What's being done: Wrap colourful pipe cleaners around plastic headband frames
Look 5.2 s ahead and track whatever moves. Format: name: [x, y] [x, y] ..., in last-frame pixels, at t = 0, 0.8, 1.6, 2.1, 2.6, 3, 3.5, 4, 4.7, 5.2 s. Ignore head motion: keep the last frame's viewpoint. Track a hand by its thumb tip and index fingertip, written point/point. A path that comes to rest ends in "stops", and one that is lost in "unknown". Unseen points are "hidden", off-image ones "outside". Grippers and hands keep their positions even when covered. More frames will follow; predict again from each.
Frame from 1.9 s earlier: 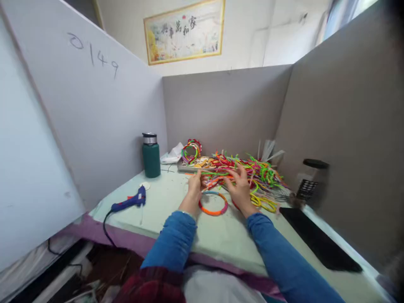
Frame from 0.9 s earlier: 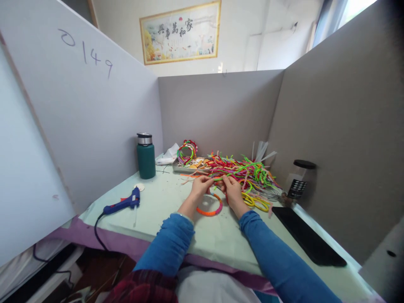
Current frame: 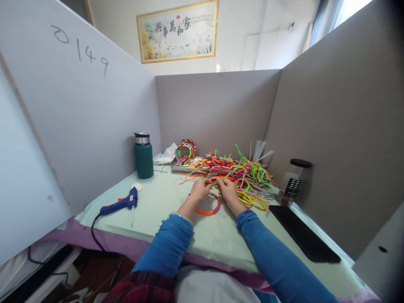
green pipe cleaner: [226, 174] [222, 176] [225, 172] [224, 179] [225, 181] [223, 174] [222, 176] [222, 175] [217, 177] [219, 178]
left hand: [211, 185]/[213, 187] [212, 187]/[213, 190] [215, 188]/[216, 190] [214, 187]/[214, 189] [222, 192]/[217, 194] [219, 186]/[217, 191] [219, 184]/[215, 189] [207, 186]/[202, 191] [207, 182]/[201, 188] [198, 192]/[198, 191]
right hand: [216, 177]/[218, 186] [216, 177]/[218, 187] [220, 175]/[221, 185] [226, 172]/[224, 178] [233, 170]/[230, 175] [220, 175]/[219, 181] [222, 174]/[221, 181] [219, 175]/[223, 184] [212, 180]/[214, 188] [216, 178]/[216, 183]

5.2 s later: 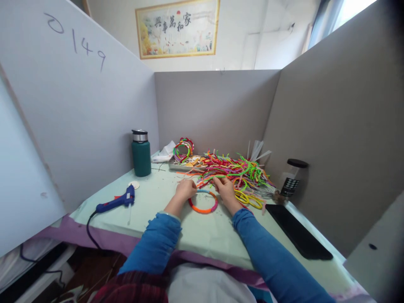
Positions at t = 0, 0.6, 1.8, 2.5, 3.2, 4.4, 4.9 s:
multicoloured wrapped headband: [203, 201] [207, 199] [204, 201] [213, 209] [213, 213] [214, 206] [214, 202]
green pipe cleaner: [217, 177] [220, 176] [219, 176] [222, 172] [221, 171] [213, 169] [211, 173]
left hand: [196, 191]/[196, 190] [203, 182]/[204, 181] [199, 185]/[199, 185] [213, 193]/[206, 196] [212, 195]/[208, 197] [210, 188]/[208, 191] [208, 184]/[208, 186]
right hand: [214, 177]/[214, 182] [213, 178]/[212, 180] [212, 180]/[212, 183] [212, 181]/[212, 185] [212, 184]/[212, 187] [209, 182]/[211, 185] [207, 184]/[208, 187]

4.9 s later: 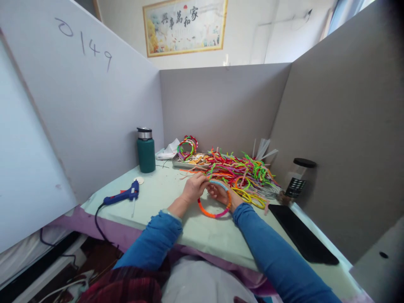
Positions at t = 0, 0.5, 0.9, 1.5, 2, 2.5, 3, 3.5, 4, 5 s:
multicoloured wrapped headband: [214, 199] [214, 200] [213, 200] [211, 198] [210, 198] [210, 198] [209, 197] [207, 198] stops
green pipe cleaner: [211, 171] [209, 176] [209, 173] [209, 171] [209, 172] [209, 173] [210, 172] [210, 172] [195, 165] [198, 170]
left hand: [208, 182]/[209, 184] [209, 183]/[208, 184] [210, 185]/[208, 185] [210, 183]/[206, 180] [208, 182]/[205, 182] [208, 184]/[206, 177] [208, 181]/[206, 174] [207, 178]/[208, 186] [210, 180]/[207, 182] [203, 177]/[203, 178]
right hand: [208, 181]/[208, 184] [216, 176]/[214, 182] [211, 184]/[210, 185] [210, 181]/[208, 181] [209, 182]/[206, 181] [209, 183]/[208, 182] [212, 181]/[210, 180] [211, 182]/[209, 180] [212, 181]/[210, 180] [209, 182]/[209, 185]

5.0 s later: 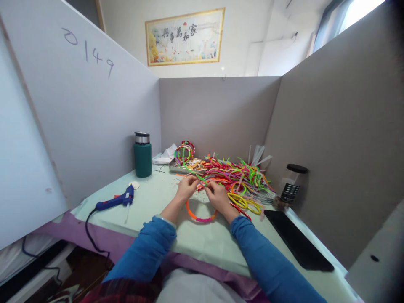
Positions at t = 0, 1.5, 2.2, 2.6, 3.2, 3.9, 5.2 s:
green pipe cleaner: [194, 174] [194, 181] [189, 178] [187, 176] [188, 176] [185, 181] [196, 176]
right hand: [206, 187]/[206, 190] [203, 192]/[201, 186] [207, 188]/[203, 187] [208, 188]/[204, 187] [211, 186]/[207, 185] [208, 188]/[205, 187] [199, 195]/[199, 192]

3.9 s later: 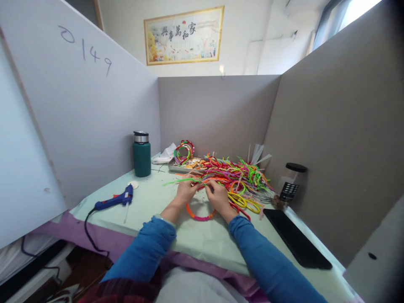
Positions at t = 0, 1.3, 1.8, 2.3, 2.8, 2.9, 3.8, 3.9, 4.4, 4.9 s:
green pipe cleaner: [184, 180] [196, 175] [196, 175] [187, 173] [182, 174] [180, 174] [184, 171] [186, 170] [187, 169] [193, 170]
left hand: [203, 183]/[203, 184] [200, 186]/[197, 188] [200, 188]/[197, 189] [200, 186]/[198, 187] [200, 179]/[201, 184] [201, 180]/[201, 186] [203, 188]/[203, 185] stops
right hand: [207, 187]/[204, 186] [199, 195]/[198, 191] [201, 193]/[195, 188] [203, 189]/[199, 188] [206, 186]/[204, 188] stops

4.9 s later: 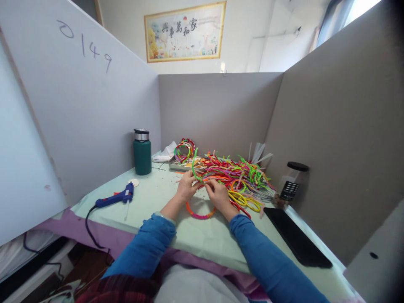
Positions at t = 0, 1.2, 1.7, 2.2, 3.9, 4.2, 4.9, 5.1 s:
green pipe cleaner: [193, 168] [196, 177] [191, 178] [181, 176] [196, 181] [196, 179] [201, 182] [201, 182]
left hand: [203, 183]/[205, 181] [201, 185]/[198, 185] [200, 182]/[198, 184] [202, 183]/[200, 184] [199, 185]/[195, 187] [200, 179]/[196, 185] [203, 186]/[204, 183] [202, 186]/[201, 184]
right hand: [207, 185]/[204, 185] [200, 191]/[201, 192] [202, 189]/[201, 187] [206, 185]/[202, 182] [202, 191]/[198, 188] [202, 189]/[199, 187] [205, 187]/[201, 184] [205, 186]/[201, 184]

